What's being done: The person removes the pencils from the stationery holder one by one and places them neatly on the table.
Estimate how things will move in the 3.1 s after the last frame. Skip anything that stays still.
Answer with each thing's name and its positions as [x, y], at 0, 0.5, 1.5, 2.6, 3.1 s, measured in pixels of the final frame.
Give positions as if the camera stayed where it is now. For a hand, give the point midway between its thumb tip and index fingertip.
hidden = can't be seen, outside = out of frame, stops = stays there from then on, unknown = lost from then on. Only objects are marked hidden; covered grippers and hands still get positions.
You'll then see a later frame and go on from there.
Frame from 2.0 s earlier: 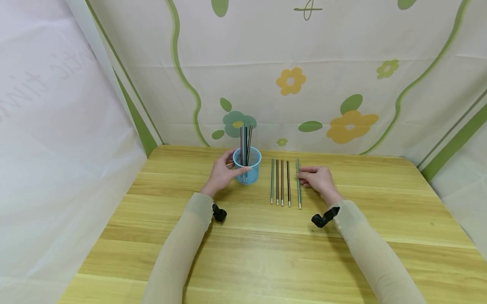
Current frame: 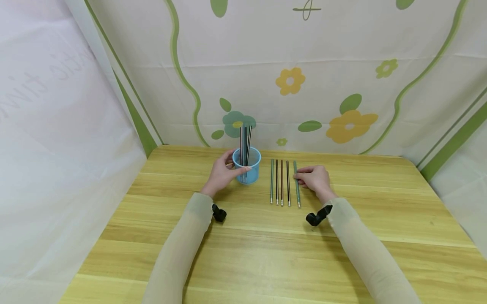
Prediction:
right hand: [297, 174] [297, 174] [297, 174] [297, 168] [289, 160]

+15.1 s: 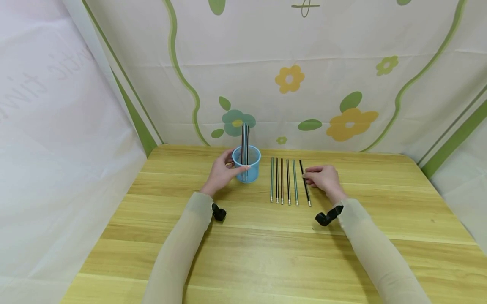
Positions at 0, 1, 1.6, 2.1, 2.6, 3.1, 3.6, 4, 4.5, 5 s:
black and white striped pencil: [305, 182] [304, 183] [301, 168] stops
right hand: [306, 173] [305, 172] [306, 165] [298, 160] [286, 162] [273, 160] [261, 149] [252, 144] [248, 144] [246, 144]

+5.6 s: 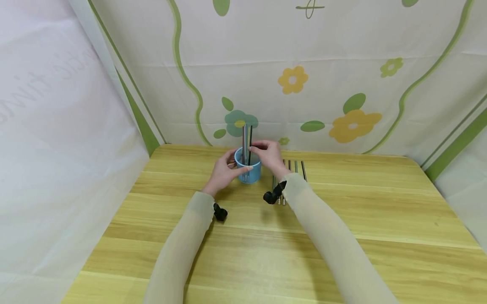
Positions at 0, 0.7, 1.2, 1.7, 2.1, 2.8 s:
black pencil: [250, 150] [253, 149] [254, 148] [255, 148] [257, 145] [258, 139]
right hand: [249, 145] [253, 143] [254, 142] [255, 142] [257, 139] [258, 132]

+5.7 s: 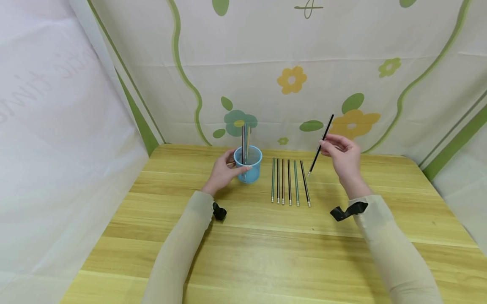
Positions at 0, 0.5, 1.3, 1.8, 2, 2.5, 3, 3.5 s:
black pencil: [320, 144] [323, 155] [322, 174] [318, 180] stops
right hand: [324, 139] [325, 149] [324, 166] [319, 171] [318, 173] [318, 174] stops

